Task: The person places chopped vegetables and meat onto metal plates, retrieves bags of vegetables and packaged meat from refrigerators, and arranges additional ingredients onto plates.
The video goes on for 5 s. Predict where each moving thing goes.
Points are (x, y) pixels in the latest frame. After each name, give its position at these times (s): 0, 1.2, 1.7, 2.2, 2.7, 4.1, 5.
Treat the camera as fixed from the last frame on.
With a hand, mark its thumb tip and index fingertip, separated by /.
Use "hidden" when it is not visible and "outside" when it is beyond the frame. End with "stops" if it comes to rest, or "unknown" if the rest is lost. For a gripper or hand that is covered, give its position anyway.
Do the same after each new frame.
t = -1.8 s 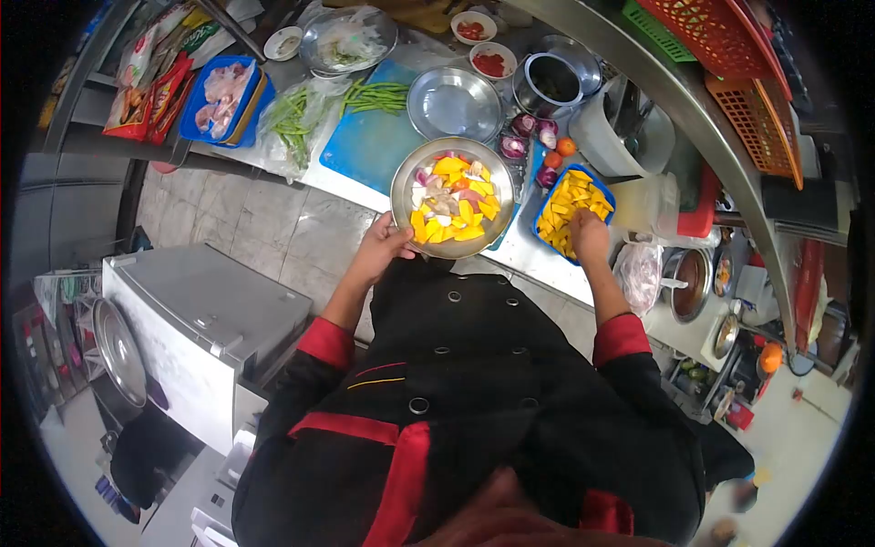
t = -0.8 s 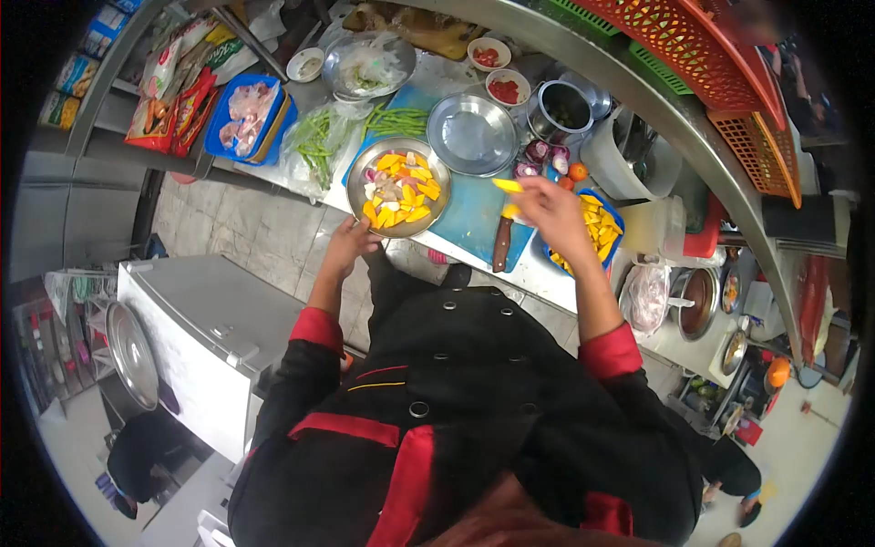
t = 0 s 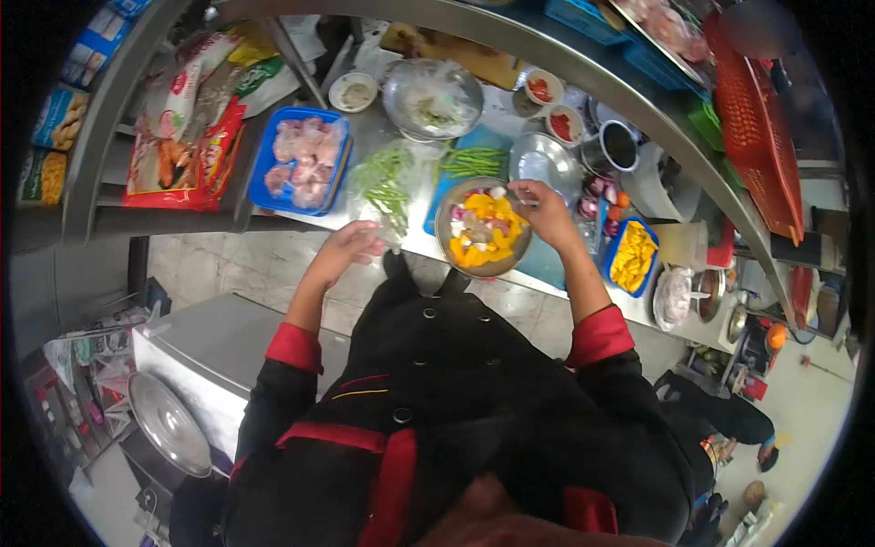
small plastic bag of pink meat: hidden (289, 172) (357, 184) (501, 207) (517, 225) hidden hidden
left hand: (371, 233)/(376, 224) (276, 176)/(277, 171) (352, 187)/(349, 157) (493, 214)/(485, 209) (503, 211)/(500, 212) (343, 106)/(336, 94) (264, 163)/(259, 148)
right hand: (517, 202)/(514, 182) (294, 170)/(289, 143) (370, 162)/(349, 154) (495, 220)/(509, 183) (521, 242)/(529, 209) (485, 221)/(486, 207) (368, 207)/(372, 193)

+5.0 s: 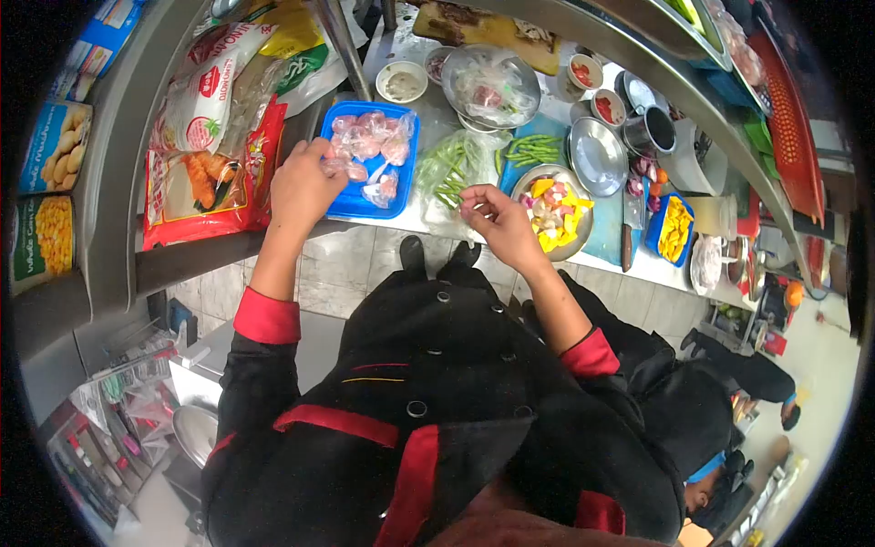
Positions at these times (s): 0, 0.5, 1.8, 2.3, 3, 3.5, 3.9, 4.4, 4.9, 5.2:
small clear plastic bag for pale meat: hidden hidden (455, 209) (553, 204) (583, 218) (569, 215) (569, 215) (572, 223) (554, 206) (573, 222)
left hand: (336, 169)/(326, 153) (347, 151)/(339, 140) (316, 164)/(311, 177) (546, 207)/(541, 206) (574, 211)/(576, 217) (564, 209)/(563, 214) (560, 210)/(564, 208) (561, 212)/(563, 211) (535, 191)/(544, 191) (555, 201)/(559, 201)
right hand: (467, 210)/(466, 194) (480, 253)/(479, 235) (462, 189)/(463, 175) (561, 208)/(559, 191) (587, 226)/(578, 203) (571, 208)/(564, 207) (589, 210)/(573, 199) (592, 226)/(582, 204) (589, 226)/(590, 204) (579, 234)/(568, 211)

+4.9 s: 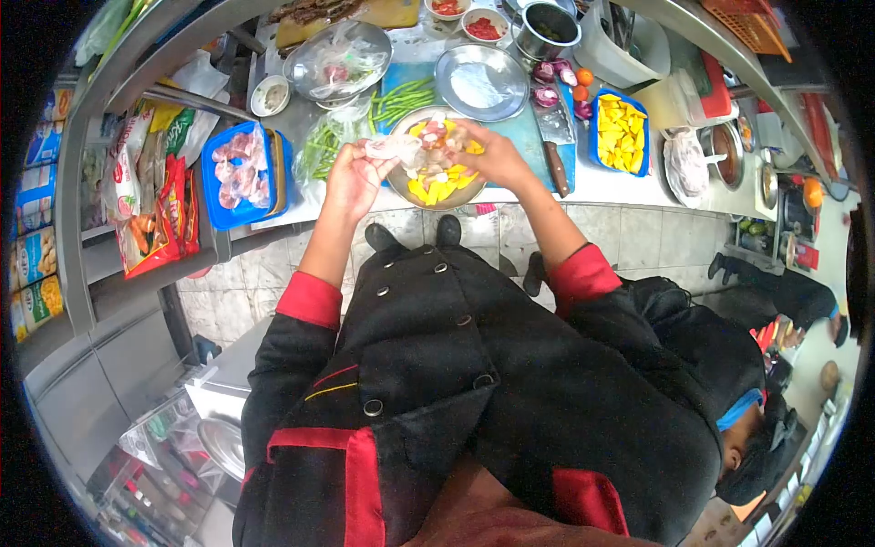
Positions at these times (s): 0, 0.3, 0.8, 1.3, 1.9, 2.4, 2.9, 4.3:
blue tray of bagged meat: (239, 174) (239, 174) (239, 173) (207, 169) (241, 177) (188, 165) (240, 177) (242, 175)
small clear plastic bag for pale meat: (392, 149) (379, 159) (422, 154) (403, 128) (327, 81) (280, 93) hidden hidden
left hand: (361, 143)/(373, 139) (351, 147)/(360, 145) (211, 187)/(209, 191) (184, 196)/(193, 193) (214, 190)/(215, 190) (166, 191)/(177, 186) (215, 197)/(212, 190) (407, 196)/(405, 191)
right hand: (455, 155)/(457, 131) (382, 169)/(373, 149) (415, 146)/(411, 131) (403, 118)/(410, 107) (324, 80)/(348, 79) (284, 76)/(286, 80) (381, 152)/(395, 135) (598, 117)/(595, 112)

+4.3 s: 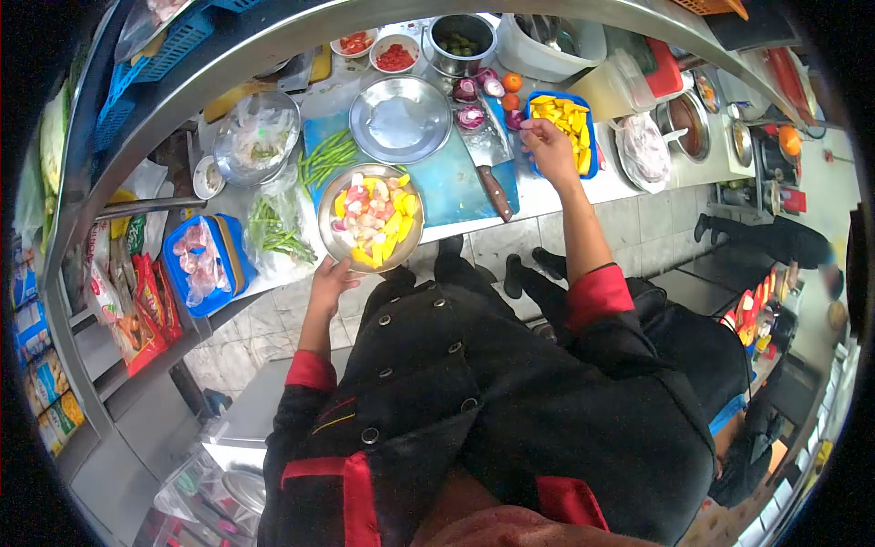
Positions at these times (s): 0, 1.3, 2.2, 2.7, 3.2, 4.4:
metal plate of squash, onion and meat: (370, 217) (364, 220) (379, 233) (600, 175) (734, 181) hidden
handful of chopped tomato: (355, 42) (329, 61) hidden hidden hidden hidden
left hand: (348, 256)/(347, 249) (327, 316)/(329, 308) (332, 258)/(336, 239) (556, 175)/(559, 154) (542, 147)/(533, 141) (436, 229)/(431, 218)
right hand: (526, 130)/(523, 124) (323, 69)/(318, 62) (451, 237)/(460, 206) (646, 229)/(647, 199) (731, 202)/(738, 203) (574, 181)/(548, 156)

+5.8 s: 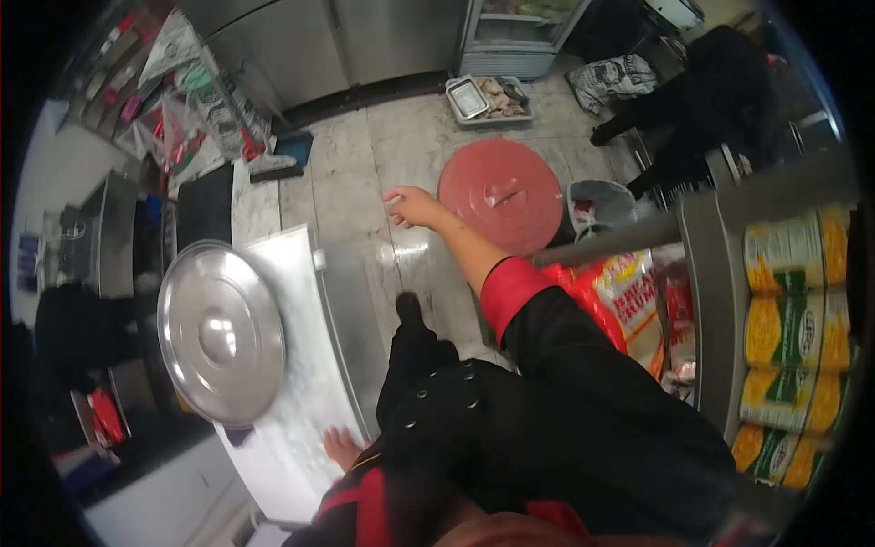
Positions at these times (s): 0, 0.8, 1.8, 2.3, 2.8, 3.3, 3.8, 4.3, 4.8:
glass refrigerator door: (522, 27) (522, 27) outside (621, 12) (615, 15) (615, 15) (615, 15) (615, 15) (636, 33)
clear plastic vegetable bag: hidden hidden hidden outside outside outside outside outside (504, 7)
bunch of cut green vegetables: hidden hidden hidden hidden outside outside outside outside (502, 13)
left hand: (350, 432)/(341, 425) (325, 80)/(324, 83) outside outside outside outside outside outside (507, 6)/(509, 15)
right hand: (388, 210)/(383, 200) (438, 80)/(438, 79) (533, 94)/(531, 99) (596, 38)/(591, 43) (581, 109)/(579, 112) outside outside outside (656, 64)/(661, 78)

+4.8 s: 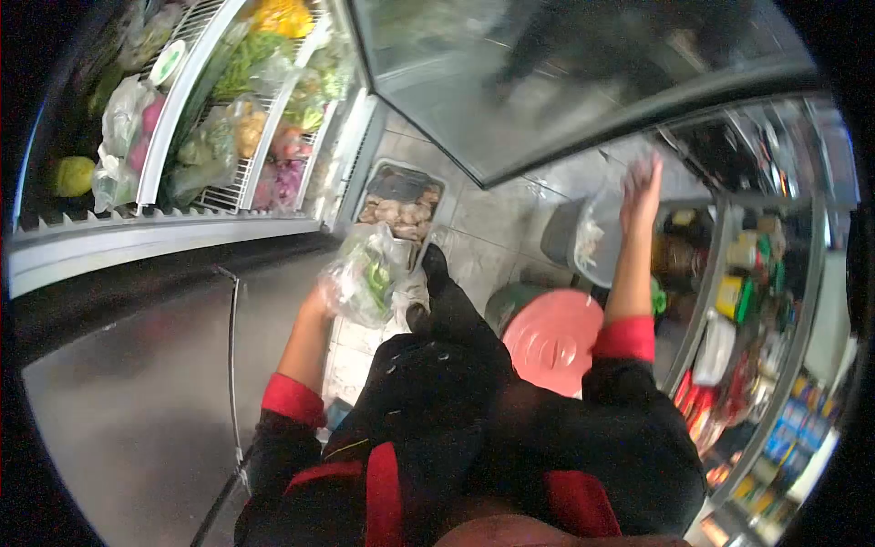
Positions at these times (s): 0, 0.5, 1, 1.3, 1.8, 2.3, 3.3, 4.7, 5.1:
glass refrigerator door: (561, 68) (564, 504) (564, 504) (564, 504) (564, 504) (564, 504) (624, 402) (374, 261) (460, 336)
clear plastic vegetable bag: (366, 276) (494, 346) (628, 468) (631, 505) (613, 521) (594, 372) hidden hidden hidden
bunch of cut green vegetables: (372, 276) (490, 337) (626, 456) (619, 476) (628, 495) (584, 511) (574, 470) (591, 496) (598, 501)
left hand: (359, 259)/(370, 251) (485, 346)/(484, 304) (624, 470)/(635, 462) (655, 509)/(648, 508) (617, 514)/(628, 512) (601, 348)/(608, 343) (432, 285)/(447, 265) (294, 244)/(268, 219) (471, 394)/(464, 386)
right hand: (658, 165)/(654, 154) (555, 334)/(553, 307) (638, 449)/(632, 433) (630, 485)/(631, 467) (630, 503)/(633, 488) (587, 519)/(593, 498) (586, 481)/(583, 449) (595, 506)/(599, 482) (599, 510)/(604, 494)

